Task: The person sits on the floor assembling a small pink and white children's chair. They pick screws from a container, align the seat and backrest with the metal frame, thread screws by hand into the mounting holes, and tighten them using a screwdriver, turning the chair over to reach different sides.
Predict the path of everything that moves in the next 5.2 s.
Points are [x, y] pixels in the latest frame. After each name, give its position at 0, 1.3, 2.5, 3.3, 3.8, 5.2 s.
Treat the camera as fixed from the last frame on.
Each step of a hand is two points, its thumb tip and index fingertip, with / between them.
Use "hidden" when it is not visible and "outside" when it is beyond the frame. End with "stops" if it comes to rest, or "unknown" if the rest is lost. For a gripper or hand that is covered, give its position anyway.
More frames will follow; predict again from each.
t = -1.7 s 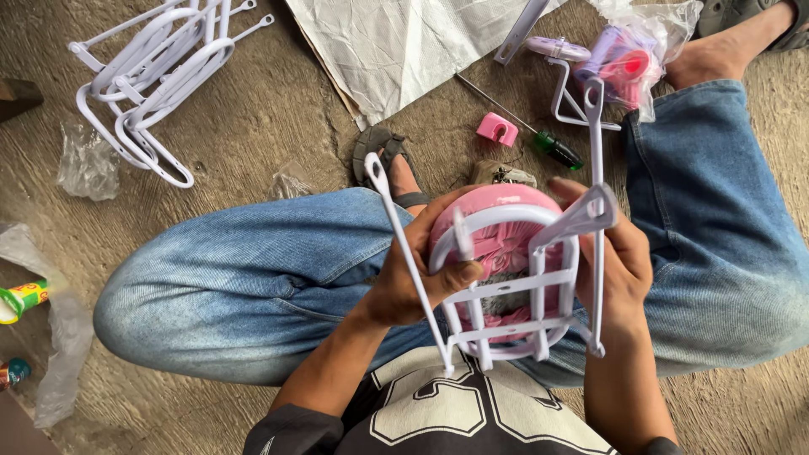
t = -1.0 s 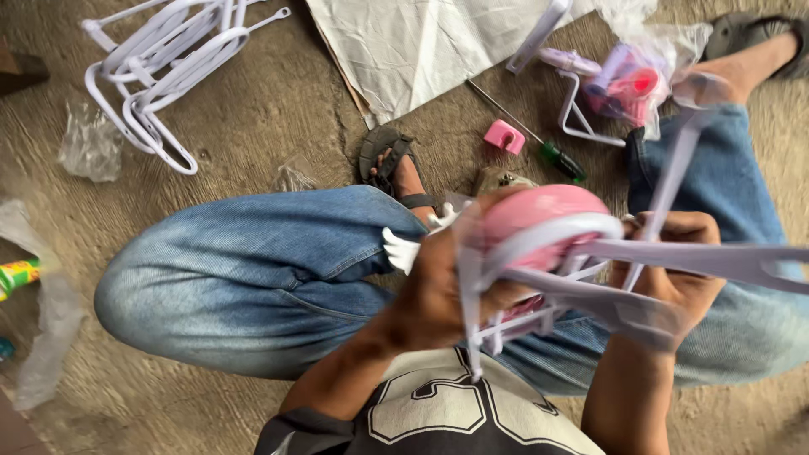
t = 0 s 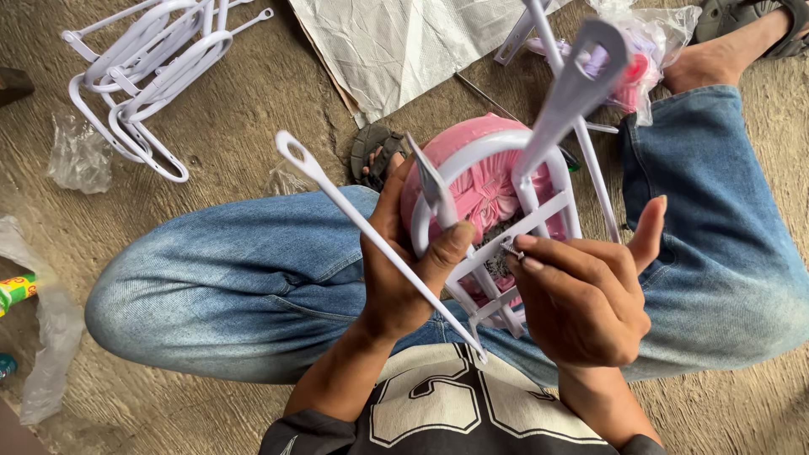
pink chair seat with white metal frame: [487, 212] [464, 211] [470, 213] stops
small metal screw: [512, 249] [482, 232] [491, 233] hidden hidden [495, 228]
left hand: [468, 226]/[439, 160] [443, 218]/[427, 163] [459, 218]/[439, 163] [467, 222]/[443, 164] [467, 218]/[444, 160] [461, 218]/[440, 165]
right hand: [515, 250]/[533, 263] [485, 241]/[489, 228] [499, 240]/[511, 230] [491, 245]/[501, 230] [502, 246]/[504, 226] [493, 239]/[503, 235]

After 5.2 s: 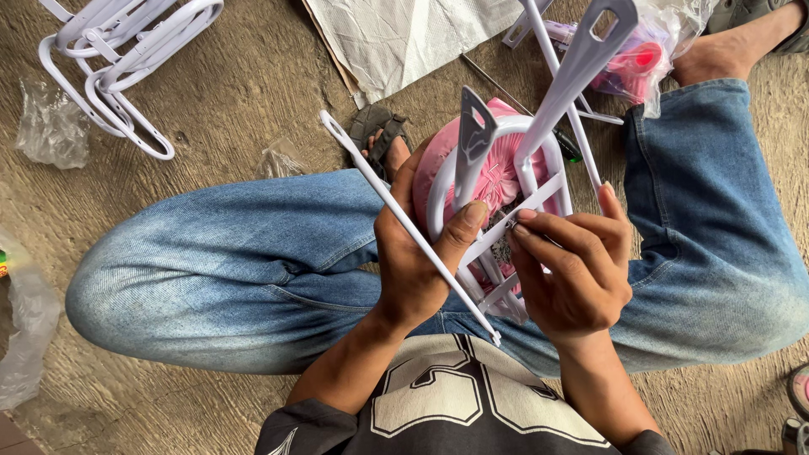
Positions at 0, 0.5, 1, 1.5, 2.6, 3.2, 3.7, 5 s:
pink chair seat with white metal frame: [492, 205] [492, 204] [495, 203] [481, 196] [348, 90] [355, 92] [361, 93] [365, 91]
green-handled screwdriver: [522, 107] [522, 107] [522, 107] [522, 107] [627, 180] [570, 234] [569, 235] [562, 247]
left hand: [483, 212]/[459, 154] [493, 216]/[464, 156] [492, 217]/[466, 160] [456, 206]/[426, 149] [368, 131]/[295, 34] [373, 130]/[302, 43] [381, 134]/[310, 45] [386, 128]/[309, 46]
right hand: [509, 232]/[521, 229] [514, 228]/[526, 232] [514, 228]/[528, 230] [643, 226]/[662, 208] [659, 254]/[678, 209] [635, 300]/[648, 240] [636, 301]/[648, 240] [625, 322]/[633, 267]

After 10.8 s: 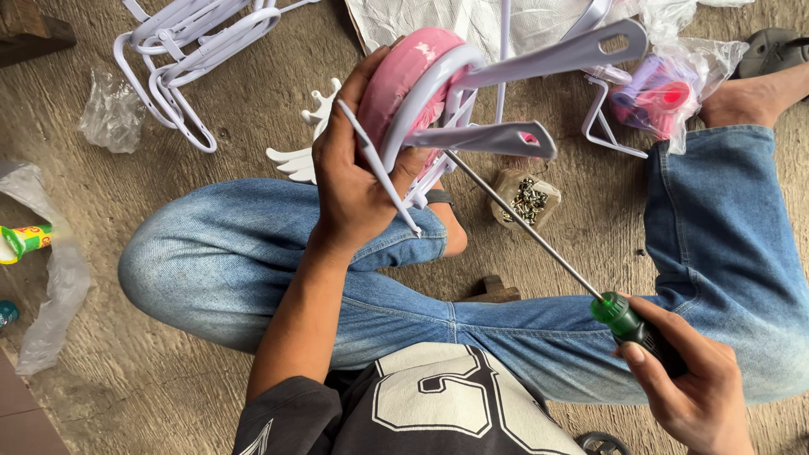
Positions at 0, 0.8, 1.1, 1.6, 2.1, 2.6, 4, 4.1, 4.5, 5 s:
pink chair seat with white metal frame: [416, 111] [424, 115] [429, 125] [416, 124] [404, 116] [402, 119] [380, 119] stops
green-handled screwdriver: [566, 265] [556, 267] [539, 273] [548, 276] [550, 265] [527, 272] [520, 270] [502, 265] [524, 264] [509, 271]
left hand: [434, 146]/[375, 63] [445, 145]/[395, 67] [441, 158]/[398, 72] [423, 159]/[372, 80] [411, 151]/[359, 74] [412, 147]/[361, 69] [383, 150]/[327, 75] [385, 149]/[326, 73] [388, 150]/[329, 76] [380, 149]/[325, 74]
right hand: [628, 345]/[634, 300] [607, 350]/[627, 307] [610, 338]/[596, 308] [628, 342]/[623, 306] [612, 338]/[640, 301] [585, 356]/[612, 311] [590, 335]/[594, 303] [584, 330]/[564, 306] [590, 338]/[606, 304] [560, 350]/[584, 309]

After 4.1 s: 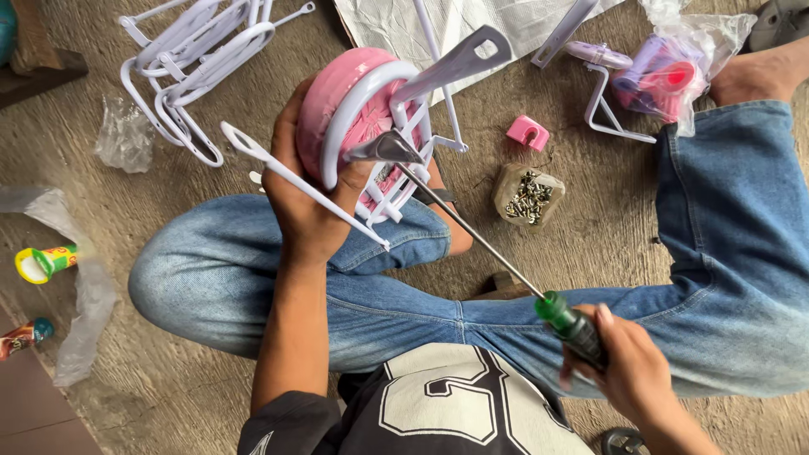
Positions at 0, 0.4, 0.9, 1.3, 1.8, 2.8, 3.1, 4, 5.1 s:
pink chair seat with white metal frame: [365, 129] [368, 127] [363, 129] [350, 123] [360, 128] [374, 130] [364, 133] [376, 136] [367, 132]
green-handled screwdriver: [503, 263] [524, 261] [509, 269] [483, 266] [503, 265] [504, 266] [504, 273] [522, 283] [517, 270]
left hand: [370, 158]/[310, 89] [373, 159]/[314, 91] [365, 159]/[309, 90] [352, 153]/[291, 87] [367, 154]/[312, 91] [385, 160]/[331, 93] [370, 157]/[314, 93] [381, 179]/[331, 103] [367, 167]/[318, 95]
right hand: [588, 326]/[567, 302] [592, 334]/[608, 298] [564, 346]/[586, 305] [565, 347]/[544, 316] [584, 331]/[559, 320] [586, 329]/[569, 307] [563, 352]/[573, 308] [593, 331]/[560, 325] [591, 342]/[602, 306]

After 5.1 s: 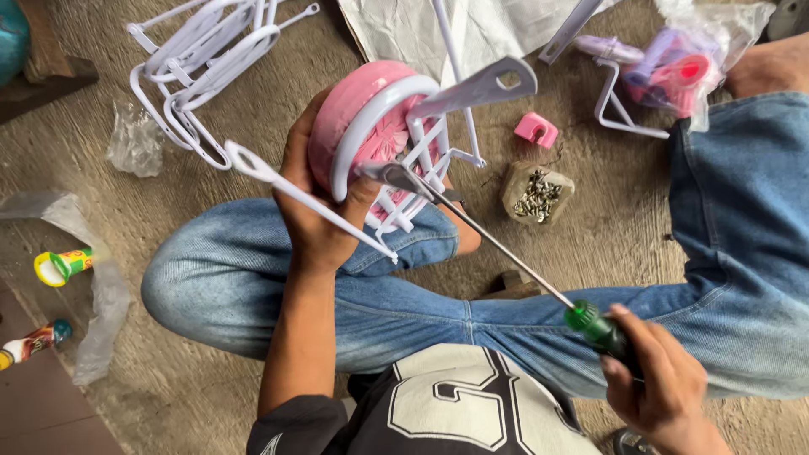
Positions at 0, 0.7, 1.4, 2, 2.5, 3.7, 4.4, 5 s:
right hand: [606, 345]/[617, 309] [595, 344]/[594, 311] [631, 330]/[597, 318] [629, 342]/[611, 308] [604, 350]/[613, 309] [611, 335]/[616, 304] [616, 334]/[586, 316] [611, 337]/[630, 301]

